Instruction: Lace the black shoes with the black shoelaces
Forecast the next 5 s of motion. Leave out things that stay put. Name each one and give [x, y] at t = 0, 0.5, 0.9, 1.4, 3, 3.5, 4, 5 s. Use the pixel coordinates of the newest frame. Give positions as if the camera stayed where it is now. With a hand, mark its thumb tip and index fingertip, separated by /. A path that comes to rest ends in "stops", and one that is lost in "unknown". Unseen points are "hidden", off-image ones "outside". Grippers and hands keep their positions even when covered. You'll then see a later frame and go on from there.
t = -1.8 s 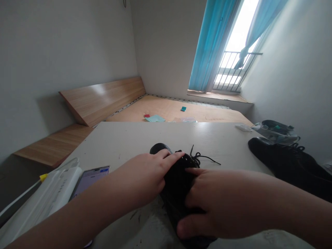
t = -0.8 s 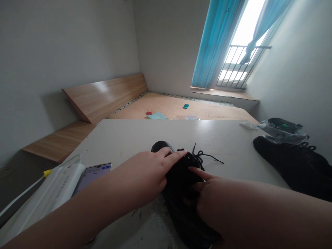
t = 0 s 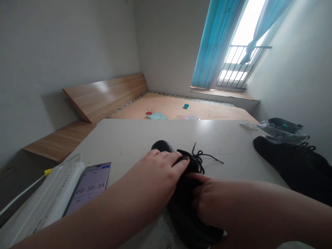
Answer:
black leather shoe: [183, 192] [189, 180] [193, 184] [183, 196] [177, 193] [177, 193] [177, 193] [180, 195]
black shoelace: [199, 157] [199, 157] [197, 156] [205, 147] [151, 125] [142, 119] [144, 154] [183, 148]
left hand: [175, 175]/[189, 163] [191, 200]/[187, 183] [186, 201]/[187, 187] [184, 170]/[192, 160] unknown

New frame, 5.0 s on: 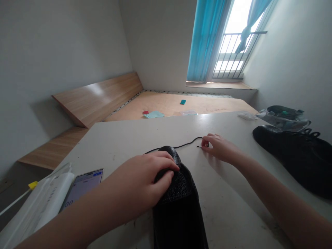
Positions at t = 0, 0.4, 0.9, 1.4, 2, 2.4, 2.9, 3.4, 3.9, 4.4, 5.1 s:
black shoelace: [179, 146] [152, 149] [147, 148] [142, 150] [141, 150] [180, 153] [137, 161] [121, 195] [130, 208] [132, 206] [133, 196]
left hand: [171, 172]/[181, 175] [181, 176]/[181, 183] [175, 180]/[182, 170] [174, 180]/[182, 172] [177, 169]/[179, 175] [173, 147]/[172, 151] [144, 134]/[153, 133] [144, 167]/[142, 179] [149, 173]/[150, 177] [147, 172]/[152, 172] [147, 162]/[142, 174]
right hand: [200, 147]/[202, 145] [199, 149]/[198, 144] [191, 148]/[192, 148] [183, 171]/[188, 174] [183, 167]/[183, 167] [187, 151]/[178, 159] [161, 128]/[165, 146] [153, 176]/[164, 169] [162, 173]/[163, 177] [160, 174]/[161, 177] [162, 157]/[159, 161]

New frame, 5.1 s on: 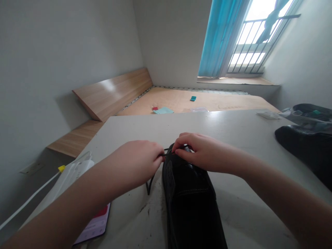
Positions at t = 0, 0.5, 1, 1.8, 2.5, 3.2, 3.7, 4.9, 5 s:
black shoelace: [149, 187] [169, 155] [164, 166] [165, 151] [164, 148] [174, 139] [181, 137] [230, 132] [225, 136]
left hand: [163, 155]/[157, 167] [161, 155]/[159, 165] [159, 165]/[144, 176] [168, 166]/[161, 179] [152, 145]/[155, 141] [167, 151]/[170, 148] [187, 151]/[184, 144] [188, 135]/[195, 132] [189, 131]/[196, 126]
right hand: [177, 152]/[173, 156] [174, 169]/[175, 169] [178, 169]/[176, 167] [178, 166]/[179, 170] [177, 132]/[179, 136] [173, 139]/[174, 138] [180, 137]/[181, 141] [243, 79]/[250, 94] [243, 79]/[250, 94]

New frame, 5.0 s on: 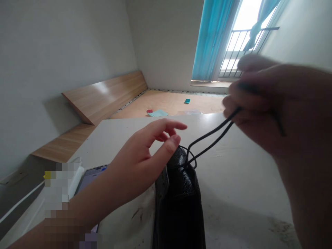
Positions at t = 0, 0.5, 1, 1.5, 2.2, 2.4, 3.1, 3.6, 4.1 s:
black leather shoe: [179, 195] [179, 195] [179, 195] [179, 195] [179, 195] [179, 195] [181, 198] [190, 203] [178, 194]
black shoelace: [210, 138] [193, 156] [192, 156] [187, 153] [181, 149] [173, 146] [204, 158] [199, 151] [195, 125]
left hand: [177, 135]/[185, 130] [175, 144]/[173, 143] [171, 146]/[173, 146] [172, 147]/[174, 149] [172, 137]/[176, 135] [167, 129]/[169, 128] [180, 169]/[165, 187] [190, 188]/[182, 192] [179, 136]/[177, 153]
right hand: [224, 86]/[229, 101] [170, 137]/[167, 135] [170, 130]/[167, 134] [182, 132]/[177, 121] [172, 136]/[171, 124] [166, 131]/[163, 135] [200, 140]/[222, 154] [190, 100]/[222, 152] [203, 88]/[203, 111]

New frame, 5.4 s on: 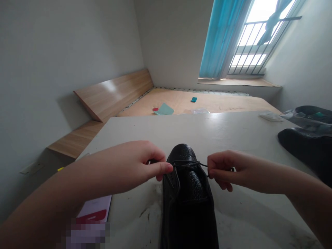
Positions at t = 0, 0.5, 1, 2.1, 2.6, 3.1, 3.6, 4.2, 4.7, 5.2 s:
black leather shoe: [188, 196] [188, 196] [188, 196] [196, 200] [194, 200] [193, 199] [184, 201] [182, 204] stops
black shoelace: [189, 163] [186, 162] [184, 164] [191, 167] [191, 164] [222, 170] [224, 182] [212, 188] [221, 200] hidden
left hand: [173, 166]/[151, 181] [160, 176]/[161, 189] [163, 179]/[152, 190] [185, 179]/[176, 181] [171, 182]/[169, 190] [171, 179]/[170, 187] [174, 172]/[169, 183] [179, 157]/[166, 166] [188, 148]/[173, 155] [176, 141]/[162, 142]
right hand: [206, 179]/[218, 183] [199, 175]/[205, 177] [202, 185]/[196, 173] [205, 177]/[205, 184] [211, 168]/[212, 177] [301, 118]/[252, 132] [228, 136]/[228, 141] [207, 159]/[207, 167] [177, 147]/[188, 161] [172, 146]/[197, 183]

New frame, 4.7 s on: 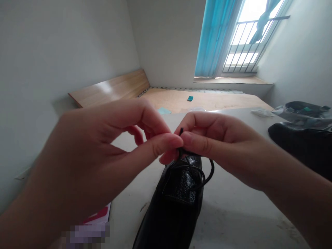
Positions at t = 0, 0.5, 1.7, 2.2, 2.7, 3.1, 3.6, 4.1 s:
black leather shoe: [176, 196] [176, 196] [200, 208] [189, 200] stops
black shoelace: [205, 180] [213, 182] hidden [225, 127] [176, 173] [190, 174] [191, 175] [193, 174]
left hand: [179, 140]/[166, 147] [168, 134]/[156, 136] [210, 173]/[196, 158] [200, 142]/[199, 164] [149, 109]/[147, 136] [159, 182]/[155, 197] [166, 186]/[156, 198] [170, 186]/[171, 190]
right hand: [169, 139]/[178, 150] [164, 138]/[185, 166] unknown

